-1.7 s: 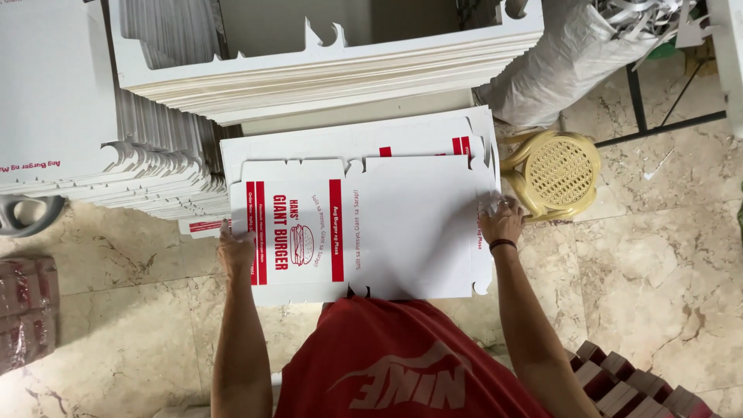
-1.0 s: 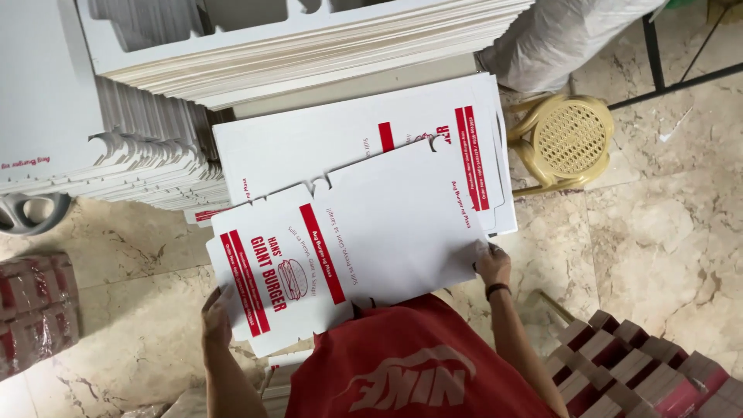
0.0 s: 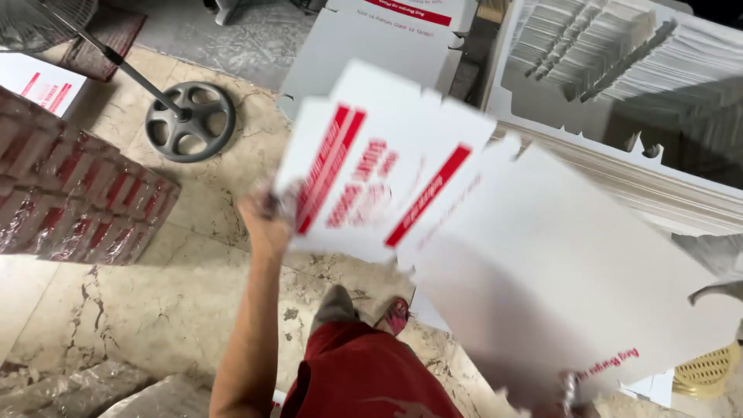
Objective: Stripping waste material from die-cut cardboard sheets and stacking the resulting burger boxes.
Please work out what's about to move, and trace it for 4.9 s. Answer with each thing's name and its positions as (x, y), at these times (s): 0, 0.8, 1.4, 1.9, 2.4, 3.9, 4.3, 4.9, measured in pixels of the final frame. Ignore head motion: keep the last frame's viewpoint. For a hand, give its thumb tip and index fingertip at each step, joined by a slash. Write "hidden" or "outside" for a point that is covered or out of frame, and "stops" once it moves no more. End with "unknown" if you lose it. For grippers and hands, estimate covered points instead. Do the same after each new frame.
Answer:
die-cut white burger box blanks with red print: (493, 232) (430, 71) (388, 66) (363, 133) stops
bunch of rectangular printed cardboard sheets: (644, 381) (644, 381) (644, 381) (644, 381) (644, 381) (546, 276) (536, 271) (546, 273)
left hand: (295, 182)/(298, 184) outside (296, 75)/(301, 53) (288, 169)/(294, 168) (422, 291)/(413, 278) (413, 321)/(393, 301) (412, 289)/(395, 272) (424, 274)/(413, 262)
right hand: (547, 404)/(539, 407) (400, 224)/(399, 209) (355, 121)/(347, 137) (371, 315)/(364, 336) outside (669, 398)/(676, 390) (637, 383)/(645, 381) (661, 388)/(663, 374)

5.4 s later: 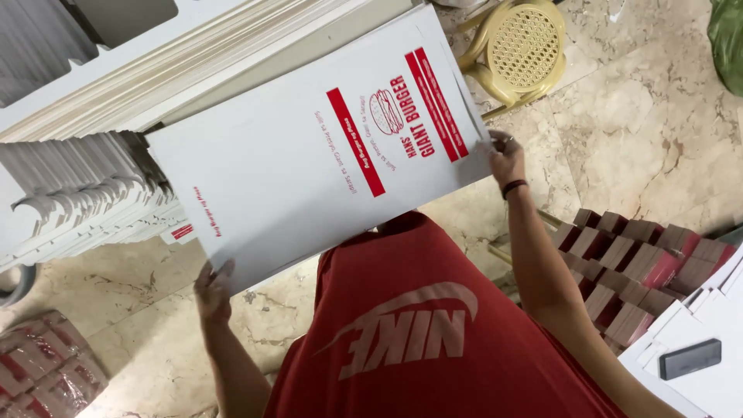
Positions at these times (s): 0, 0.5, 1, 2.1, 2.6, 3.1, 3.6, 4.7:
left hand: (231, 256)/(218, 251) (247, 262)/(216, 260) (247, 274)/(223, 264) (194, 178)/(164, 169) (169, 141)/(168, 151) (148, 133)/(144, 134) (236, 268)/(220, 251) (330, 180)/(287, 171)
right hand: (484, 146)/(484, 132) (480, 168)/(485, 152) (496, 156)/(492, 145) (463, 77)/(467, 55) (408, 17)/(411, 11) (428, 0)/outside (476, 151)/(481, 141) (475, 160)/(470, 163)

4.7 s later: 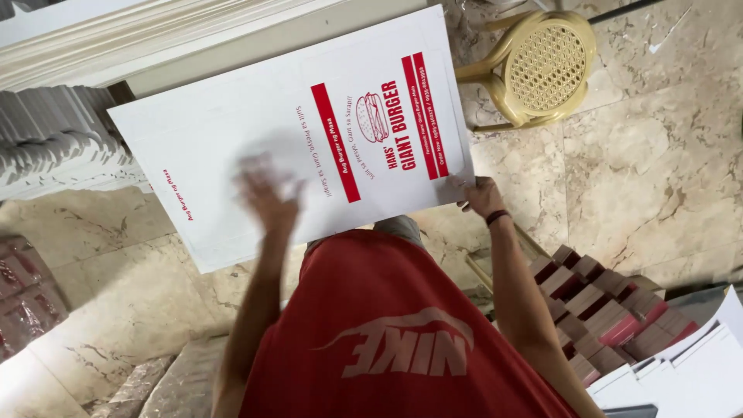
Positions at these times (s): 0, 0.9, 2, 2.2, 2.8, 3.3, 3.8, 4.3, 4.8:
bunch of rectangular printed cardboard sheets: (302, 142) (304, 130) (289, 145) (291, 145) (304, 148) (311, 137) (321, 140) (326, 143) (326, 148)
left hand: (303, 179)/(258, 162) (427, 155)/(401, 99) (393, 126)/(419, 89) (397, 120)/(420, 89) (348, 160)/(385, 135) (312, 210)/(355, 197) (357, 209)/(372, 196) (326, 204)/(370, 189) (335, 203)/(372, 180)
right hand: (463, 185)/(459, 185) (448, 177)/(454, 197) (419, 79)/(454, 85) (412, 86)/(450, 89) (527, 118)/(528, 138) (350, 215)/(350, 216) (366, 214)/(362, 222) (359, 215)/(366, 215) (357, 219)/(363, 221)

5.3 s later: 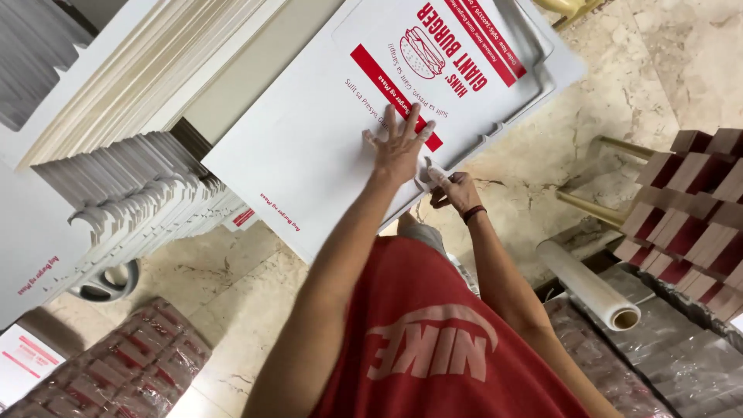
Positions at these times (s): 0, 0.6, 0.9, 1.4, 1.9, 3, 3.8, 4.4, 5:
bunch of rectangular printed cardboard sheets: (377, 116) (378, 112) (382, 111) (375, 132) (373, 152) (367, 149) (369, 147) (395, 153) (456, 230)
left hand: (411, 166)/(430, 124) (388, 171)/(416, 130) (390, 173)/(416, 132) (315, 251)/(328, 207) (314, 250)/(326, 204) (304, 236)/(327, 198) (305, 227)/(315, 181) (281, 234)/(277, 224) (395, 248)/(396, 233)
right hand: (428, 172)/(432, 191) (421, 172)/(427, 201) (427, 180)/(430, 201) (371, 245)/(376, 234) (340, 263)/(343, 267) (322, 261)/(317, 264) (309, 273)/(308, 287) (411, 270)/(416, 267) (584, 275)/(587, 273)

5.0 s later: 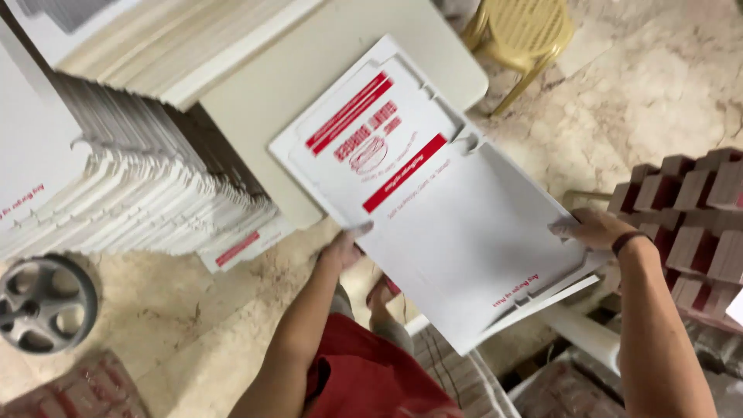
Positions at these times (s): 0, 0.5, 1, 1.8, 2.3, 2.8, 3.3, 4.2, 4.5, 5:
bunch of rectangular printed cardboard sheets: (430, 197) (352, 153) (330, 135) (338, 113) (335, 105) (334, 106) (330, 119) (356, 105) (354, 104) (350, 117)
left hand: (372, 221)/(374, 215) (359, 205)/(360, 211) (363, 178)/(372, 181) (459, 101)/(452, 60) (459, 91)/(450, 49) (453, 103)/(439, 56) (452, 107)/(433, 62) (460, 102)/(453, 53) (448, 98)/(454, 52) (431, 109)/(427, 81)
right hand: (552, 225)/(557, 231) (459, 70)/(461, 59) (476, 119)/(489, 122) (471, 84)/(495, 90) (472, 91)/(490, 97) (469, 92)/(495, 101) (476, 113)/(488, 114) (484, 87)/(481, 94) (484, 89)/(482, 105) (488, 99)/(481, 104)

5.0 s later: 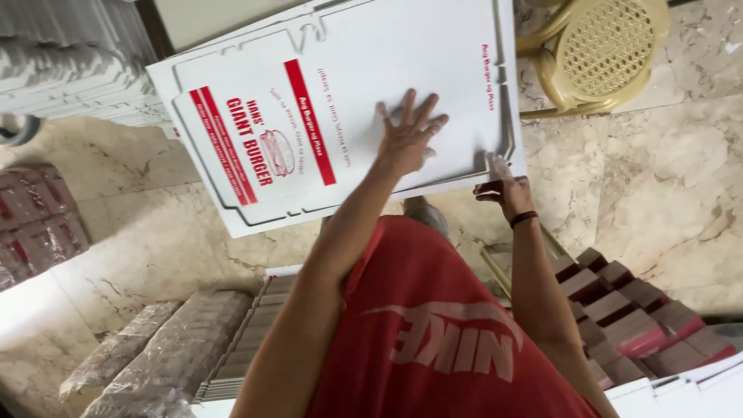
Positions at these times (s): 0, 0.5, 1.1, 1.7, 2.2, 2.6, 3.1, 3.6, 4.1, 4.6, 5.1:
left hand: (431, 150)/(444, 117) (342, 184)/(352, 134) (327, 168)/(356, 122) (321, 164)/(334, 131) (215, 187)/(208, 189) (224, 189)/(227, 199) (213, 175)/(205, 175) (202, 181)/(196, 182) (202, 179)/(192, 173) (212, 177)/(197, 171) (308, 218)/(280, 176)
right hand: (496, 164)/(490, 159) (342, 185)/(353, 192) (361, 185)/(360, 184) (352, 208)/(362, 181) (483, 179)/(498, 183) (502, 142)/(508, 136) (522, 136)/(527, 131) (518, 140)/(530, 131) (522, 138)/(533, 130) (511, 142)/(521, 127) (515, 140)/(521, 129)

